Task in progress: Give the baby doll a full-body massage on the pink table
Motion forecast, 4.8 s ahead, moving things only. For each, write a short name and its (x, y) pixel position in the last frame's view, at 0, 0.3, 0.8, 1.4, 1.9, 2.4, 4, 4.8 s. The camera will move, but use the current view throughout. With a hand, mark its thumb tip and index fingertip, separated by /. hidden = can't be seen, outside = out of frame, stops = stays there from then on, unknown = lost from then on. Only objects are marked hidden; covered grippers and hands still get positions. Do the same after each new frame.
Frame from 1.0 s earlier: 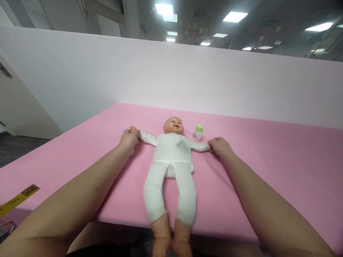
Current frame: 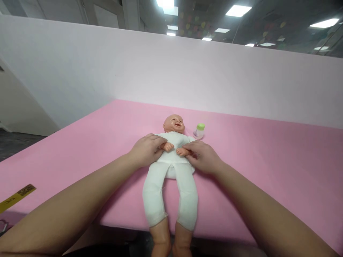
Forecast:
left hand: (162, 149)/(169, 146) (145, 131)/(142, 121) (138, 135)/(136, 131) (156, 194)/(161, 171) (166, 253)/(162, 205) (149, 217)/(148, 189) (148, 232)/(149, 206) (161, 157)/(160, 143)
right hand: (186, 154)/(180, 151) (206, 136)/(210, 128) (208, 139)/(213, 134) (207, 139)/(214, 133) (207, 139)/(214, 133) (202, 138)/(212, 128) unknown

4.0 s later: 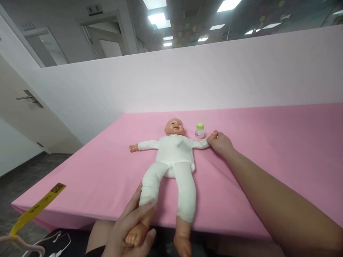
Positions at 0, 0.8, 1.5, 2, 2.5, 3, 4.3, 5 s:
left hand: (153, 226)/(153, 203) (161, 159)/(160, 146) (147, 221)/(150, 198) (150, 216)/(152, 192) (165, 165)/(163, 150) (161, 178)/(160, 159) unknown

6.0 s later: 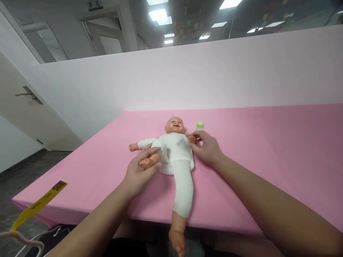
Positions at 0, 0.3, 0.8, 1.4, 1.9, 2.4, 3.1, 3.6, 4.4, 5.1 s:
right hand: (192, 143)/(191, 135) (184, 154)/(176, 154) (195, 140)/(193, 131) (209, 136)/(213, 132) (186, 148)/(180, 144) (185, 151)/(179, 152) (210, 135)/(220, 130) (202, 134)/(208, 124) (186, 150)/(180, 147) (212, 137)/(219, 133)

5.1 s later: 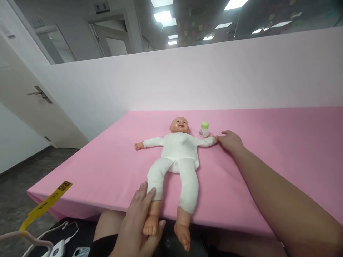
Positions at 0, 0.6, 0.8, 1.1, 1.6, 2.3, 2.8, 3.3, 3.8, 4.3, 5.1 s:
left hand: (156, 215)/(154, 189) (150, 144)/(149, 136) (148, 139)/(145, 134) (143, 148)/(139, 145) (157, 138)/(155, 135) (177, 142)/(182, 136) (157, 133)/(156, 132) (159, 130)/(157, 128) (175, 141)/(181, 133) (171, 137)/(171, 128) (169, 140)/(162, 130)
right hand: (216, 137)/(223, 133) (188, 163)/(190, 150) (177, 206)/(181, 174) (185, 215)/(179, 201) (194, 220)/(191, 199) (181, 174)/(178, 155) (196, 207)/(192, 186) (201, 224)/(190, 201) (187, 171)/(183, 155) (191, 174)/(189, 159) (208, 237)/(198, 211)

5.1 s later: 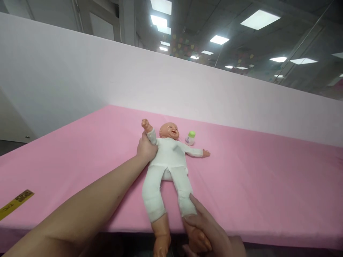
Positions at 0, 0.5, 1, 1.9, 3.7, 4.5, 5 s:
left hand: (156, 145)/(150, 133) (160, 146)/(161, 143) (161, 145)/(166, 134) unknown
right hand: (194, 246)/(188, 221) (186, 197)/(180, 182) (180, 180)/(178, 165) (190, 237)/(179, 214) (190, 239)/(178, 213) (186, 198)/(180, 181) (190, 248)/(180, 217)

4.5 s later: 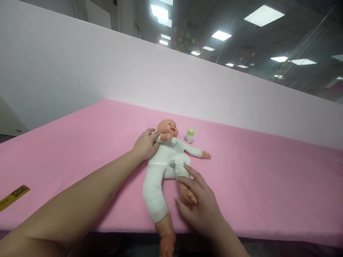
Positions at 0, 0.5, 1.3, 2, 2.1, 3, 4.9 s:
left hand: (156, 142)/(163, 131) (146, 133)/(144, 132) (157, 142)/(166, 135) (146, 135)/(144, 132) (146, 135)/(144, 132) (161, 143)/(165, 132) (166, 135)/(160, 128)
right hand: (183, 197)/(178, 179) (186, 246)/(176, 216) (179, 181)/(176, 164) (187, 247)/(177, 218) (186, 246)/(176, 218) (177, 188)/(173, 173) unknown

